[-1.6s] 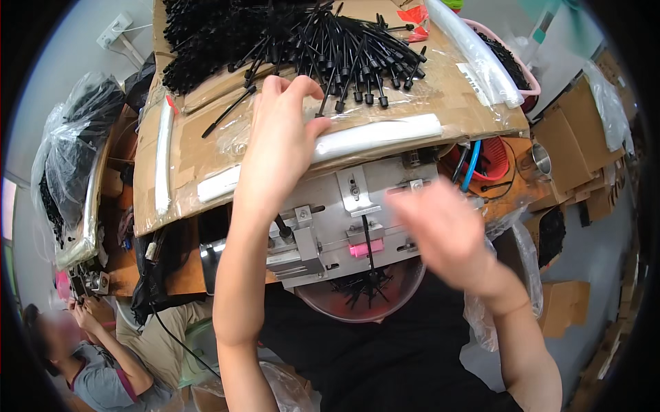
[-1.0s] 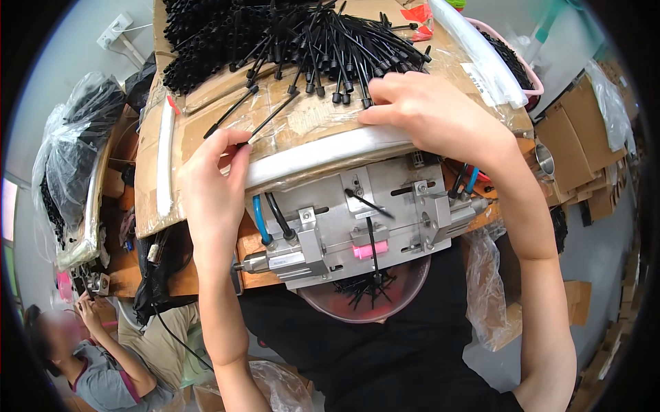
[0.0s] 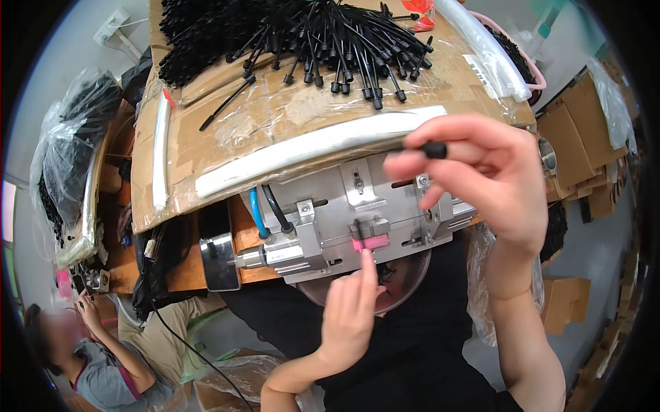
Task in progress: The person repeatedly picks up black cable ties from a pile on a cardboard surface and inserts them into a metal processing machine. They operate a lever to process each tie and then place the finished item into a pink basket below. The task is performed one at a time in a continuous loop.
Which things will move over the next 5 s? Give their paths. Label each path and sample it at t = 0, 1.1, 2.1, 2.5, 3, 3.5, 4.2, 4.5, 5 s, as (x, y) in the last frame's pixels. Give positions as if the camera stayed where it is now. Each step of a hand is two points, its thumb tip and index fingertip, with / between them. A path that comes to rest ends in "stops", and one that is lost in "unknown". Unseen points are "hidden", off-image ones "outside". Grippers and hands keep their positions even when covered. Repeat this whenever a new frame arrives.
black cable tie: (423, 151) (372, 228) hidden hidden hidden hidden hidden hidden hidden
black cable tie: hidden hidden (302, 150) (371, 227) (375, 255) hidden hidden hidden hidden
black cable tie: hidden hidden outside (505, 38) (382, 237) (378, 243) hidden hidden hidden
black cable tie: hidden hidden (325, 106) (325, 106) (333, 104) (299, 143) (374, 223) (381, 243) hidden
black cable tie: hidden hidden (382, 216) (382, 216) (382, 216) (382, 216) (382, 216) (382, 216) (366, 225)
left hand: (374, 284)/(365, 248) (353, 280)/(348, 229) (311, 215)/(312, 184) (371, 283)/(376, 239) (297, 143)/(304, 128) (271, 206)/(282, 171) (386, 274)/(381, 233) (347, 233)/(359, 192) (294, 116)/(301, 95)
right hand: (427, 166)/(408, 137) (384, 282)/(375, 247) outside (548, 68)/(498, 29) (399, 279)/(390, 250) (409, 170)/(398, 137) (432, 78)/(424, 64) (411, 238)/(409, 233) (394, 228)/(391, 222)

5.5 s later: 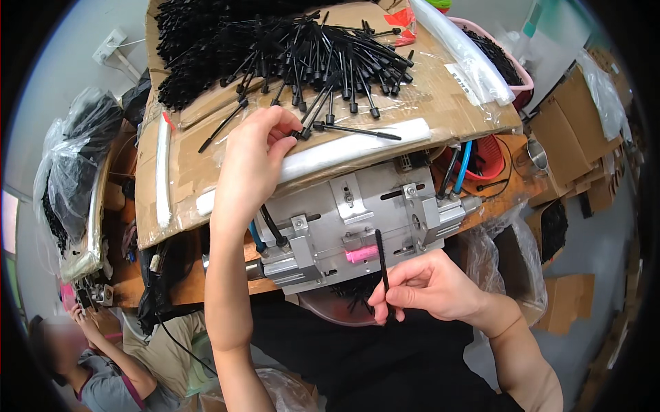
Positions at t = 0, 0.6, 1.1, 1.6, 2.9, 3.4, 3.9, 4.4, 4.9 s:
black cable tie: (310, 111) (289, 138) (361, 237) hidden hidden hidden hidden hidden hidden
black cable tie: (356, 131) (343, 129) (381, 93) (391, 269) hidden hidden hidden hidden hidden
black cable tie: hidden hidden hidden hidden (415, 232) (364, 240) hidden hidden hidden
black cable tie: hidden hidden hidden hidden (327, 106) (309, 132) (361, 237) (359, 229) hidden
black cable tie: hidden hidden hidden hidden hidden hidden hidden (371, 74) (362, 248)
black cable tie: hidden hidden hidden hidden (343, 97) (343, 97) (343, 97) (343, 97) (266, 126)
left hand: (290, 142)/(293, 125) (262, 177)/(265, 167) (374, 288)/(366, 251) (355, 270)/(361, 228) (351, 245)/(362, 205) (301, 174)/(308, 114) (363, 292)/(365, 254) (359, 260)/(365, 212) (251, 176)/(256, 163)
right hand: (384, 295)/(367, 302) (372, 152)/(378, 148) (389, 108)/(387, 77) (395, 286)/(392, 257) (408, 261)/(405, 230) (374, 288)/(364, 257) (338, 118)/(333, 112) (370, 81)/(368, 75) (346, 98)/(342, 97)

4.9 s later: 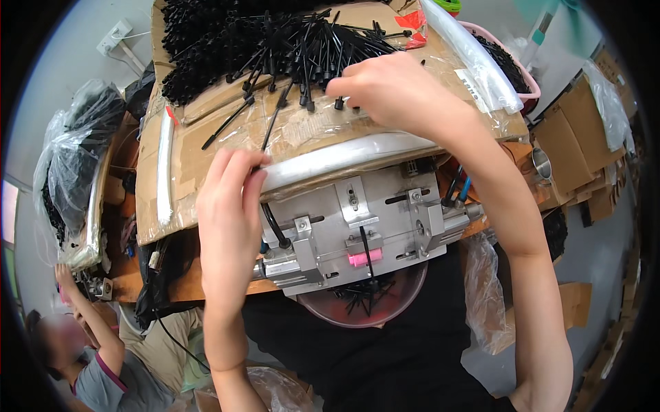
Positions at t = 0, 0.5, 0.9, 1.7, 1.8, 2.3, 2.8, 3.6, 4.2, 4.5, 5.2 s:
black cable tie: (273, 124) (368, 239) (372, 261) hidden hidden hidden hidden hidden hidden hidden hidden
black cable tie: hidden (430, 41) (379, 248) hidden hidden hidden hidden hidden hidden hidden hidden
black cable tie: hidden hidden hidden (314, 81) (297, 101) (279, 146) (367, 238) hidden hidden hidden hidden
black cable tie: hidden hidden hidden hidden hidden (397, 14) (510, 95) (369, 246) (367, 241) hidden hidden
black cable tie: hidden hidden hidden hidden hidden (293, 120) (293, 120) (301, 124) (298, 215) (367, 241) hidden
black cable tie: hidden hidden hidden hidden hidden (395, 96) (395, 96) (395, 96) (395, 96) (389, 93) (367, 250)
left hand: (255, 175)/(261, 162) (373, 289)/(373, 254) (364, 297)/(357, 258) (307, 122)/(312, 105) (286, 147)/(288, 130) (285, 226)/(298, 191) (365, 295)/(373, 252) (301, 168)/(302, 152) (312, 284)/(310, 260) (370, 298)/(372, 255) (282, 150)/(283, 138)
right hand: (355, 98)/(352, 96) (451, 91)/(432, 67) (385, 290)/(384, 258) (424, 62)/(411, 46) (405, 70)/(397, 57) (407, 37)/(396, 15) (504, 155)/(506, 128) (378, 295)/(373, 263) (384, 291)/(373, 256) (398, 104)/(392, 81) (376, 289)/(377, 265)

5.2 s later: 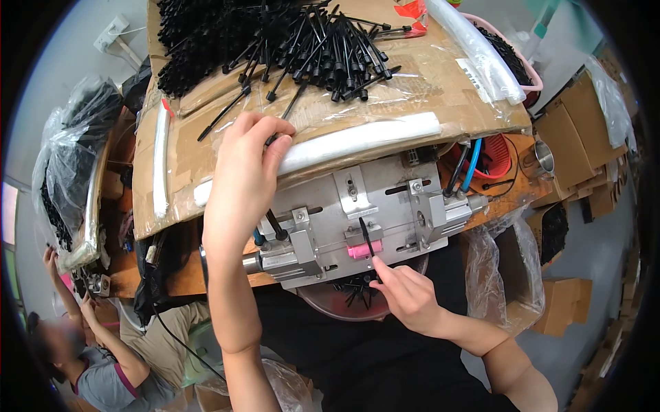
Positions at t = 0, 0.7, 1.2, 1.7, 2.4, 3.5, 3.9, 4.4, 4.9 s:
black cable tie: (290, 108) (365, 231) (371, 257) hidden hidden hidden hidden hidden hidden
black cable tie: hidden hidden hidden (320, 111) (365, 234) hidden hidden hidden hidden
black cable tie: hidden hidden hidden (400, 38) (482, 123) (370, 249) hidden hidden hidden
black cable tie: hidden hidden hidden hidden (312, 105) (308, 145) (365, 232) (371, 256) hidden
black cable tie: hidden hidden hidden hidden hidden hidden (402, 65) (390, 227) (368, 243)
black cable tie: hidden hidden hidden (323, 132) (323, 132) (323, 132) (323, 132) (332, 131) (325, 174)
left hand: (281, 140)/(282, 129) (371, 288)/(369, 246) (357, 127)/(368, 103) (290, 134)/(297, 116) (376, 288)/(371, 250) (294, 199)/(303, 172) (369, 287)/(371, 251) (288, 157)/(295, 140) (321, 254)/(329, 203)
right hand: (376, 281)/(377, 257) (397, 287)/(410, 249) (412, 105)/(420, 97) (428, 51)/(423, 46) (511, 169)/(496, 143) (411, 231)/(394, 205) (402, 60)/(394, 52) (394, 281)/(395, 249) (394, 272)/(389, 235)

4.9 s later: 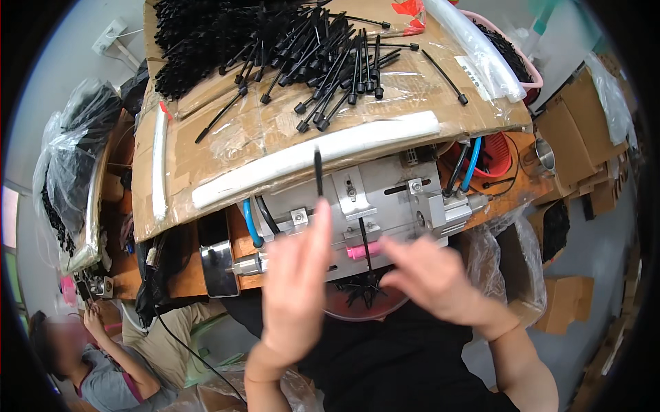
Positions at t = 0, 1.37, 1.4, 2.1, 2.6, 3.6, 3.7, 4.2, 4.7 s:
black cable tie: (444, 77) (367, 235) (368, 235) hidden hidden hidden hidden hidden hidden
black cable tie: (318, 107) (293, 122) (293, 131) (359, 230) hidden hidden hidden hidden hidden
black cable tie: hidden hidden hidden (330, 110) (312, 120) (358, 232) (360, 230) hidden hidden
black cable tie: hidden hidden hidden hidden (348, 100) (472, 95) (433, 220) (362, 234) hidden
black cable tie: hidden hidden hidden hidden hidden (303, 115) (303, 115) (309, 120) (362, 231)
left hand: (317, 257)/(323, 206) (294, 206)/(293, 142) (298, 223)/(293, 153) (364, 274)/(371, 228) (271, 152)/(281, 141) (360, 289)/(364, 246) (360, 287)/(366, 244) (268, 167)/(284, 153) (365, 289)/(368, 246)
right hand: (393, 274)/(387, 237) (372, 287)/(368, 253) (373, 288)/(369, 253) (419, 244)/(425, 213) (362, 95)/(353, 91) (456, 184)/(460, 153) (422, 258)/(427, 231) (370, 289)/(362, 250) (388, 74)/(381, 65)

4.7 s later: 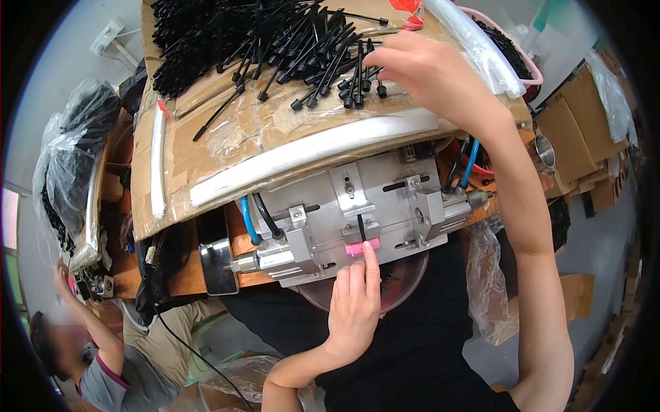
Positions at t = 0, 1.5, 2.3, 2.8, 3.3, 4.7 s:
black cable tie: hidden (429, 232) (378, 255) hidden hidden hidden
black cable tie: hidden hidden hidden (423, 105) (360, 233) hidden
black cable tie: hidden (305, 98) (305, 98) (305, 98) (311, 104) (354, 229)
left hand: (364, 286)/(367, 242) (355, 281)/(361, 234) (351, 290)/(355, 250) (358, 279)/(366, 237) (284, 130)/(293, 124) (362, 284)/(364, 241)
right hand: (386, 73)/(378, 65) (431, 256)/(432, 222) (376, 133)/(359, 113) (432, 170)/(434, 136) (363, 284)/(363, 248) (415, 258)/(422, 242)

